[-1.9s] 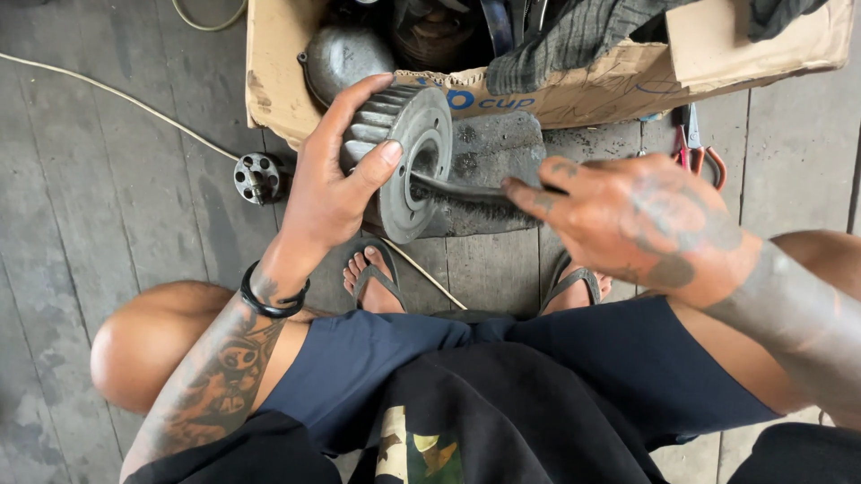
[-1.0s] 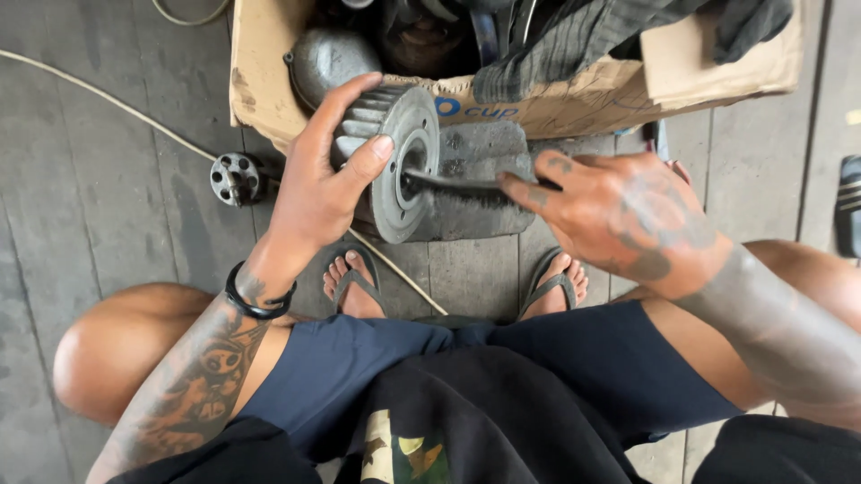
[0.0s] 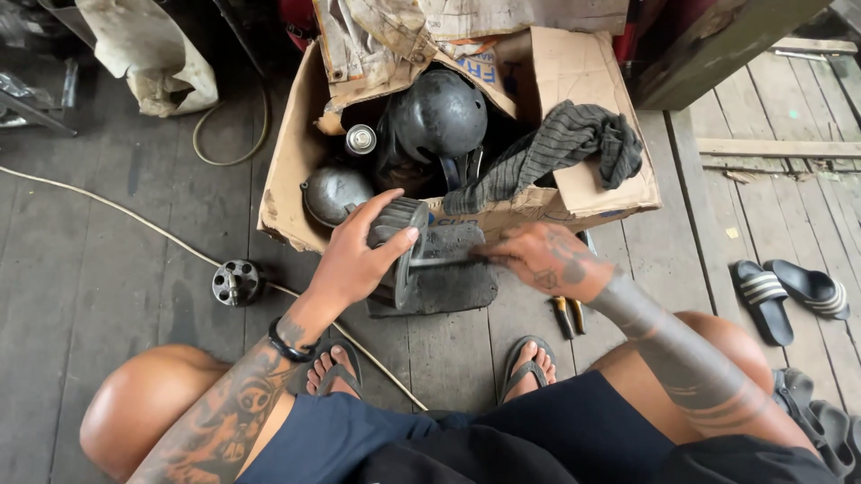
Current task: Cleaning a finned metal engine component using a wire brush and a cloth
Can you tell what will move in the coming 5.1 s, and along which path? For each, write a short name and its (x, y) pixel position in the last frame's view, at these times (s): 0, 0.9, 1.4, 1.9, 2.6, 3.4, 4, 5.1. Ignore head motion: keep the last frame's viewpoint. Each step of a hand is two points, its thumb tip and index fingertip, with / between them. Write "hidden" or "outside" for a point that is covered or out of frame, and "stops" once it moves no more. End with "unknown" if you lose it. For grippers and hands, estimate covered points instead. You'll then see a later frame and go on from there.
wire brush: (471, 259) (475, 237) (477, 238) (478, 251) stops
right hand: (498, 260)/(480, 262) (496, 231)/(480, 230) (495, 238)/(486, 235) (499, 248)/(485, 248) (501, 252)/(486, 252) (507, 245)/(494, 248) (503, 248)/(489, 246) (501, 245)/(484, 242)

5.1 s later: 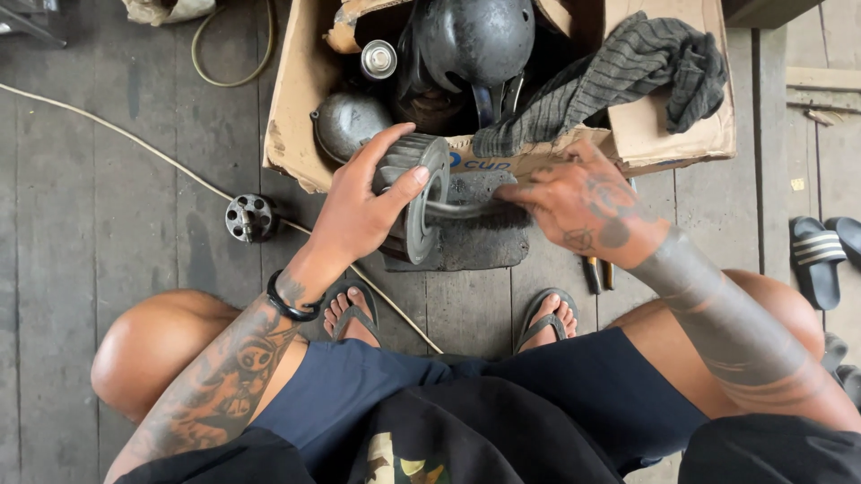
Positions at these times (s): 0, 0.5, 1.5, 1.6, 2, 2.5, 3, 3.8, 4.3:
right hand: (528, 194)/(508, 189) (534, 203)/(514, 206) (532, 202)/(513, 204) (529, 206)/(511, 206) (531, 204)/(512, 206) (533, 205)/(515, 203) (535, 197)/(517, 192) (534, 191)/(520, 186) (525, 196)/(510, 192)

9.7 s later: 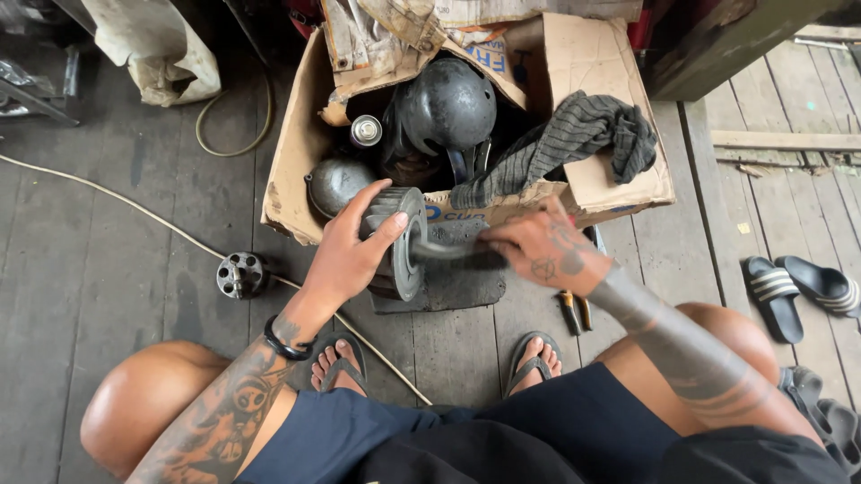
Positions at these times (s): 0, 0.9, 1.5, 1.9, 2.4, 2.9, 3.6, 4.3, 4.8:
finned round metal engine component: (397, 241) (398, 242) (397, 242) (396, 241) (397, 243) (397, 243) (394, 243) (396, 245) (384, 259)
wire brush: (478, 246) (473, 258) (472, 244) (472, 239) (475, 239) (474, 225) (469, 223) (490, 187) (633, 168)
left hand: (407, 221)/(394, 184) (405, 222)/(393, 184) (405, 220)/(390, 182) (402, 220)/(389, 183) (405, 222)/(390, 185) (400, 223)/(387, 185) (394, 223)/(384, 184) (386, 227)/(382, 190) (382, 238)/(376, 205)
right hand: (496, 245)/(481, 243) (496, 251)/(480, 249) (496, 239)/(481, 235) (489, 238)/(480, 237) (491, 237)/(481, 233) (485, 224)/(487, 220) (478, 221)/(479, 215) (505, 188)/(500, 176) (643, 181)/(639, 156)

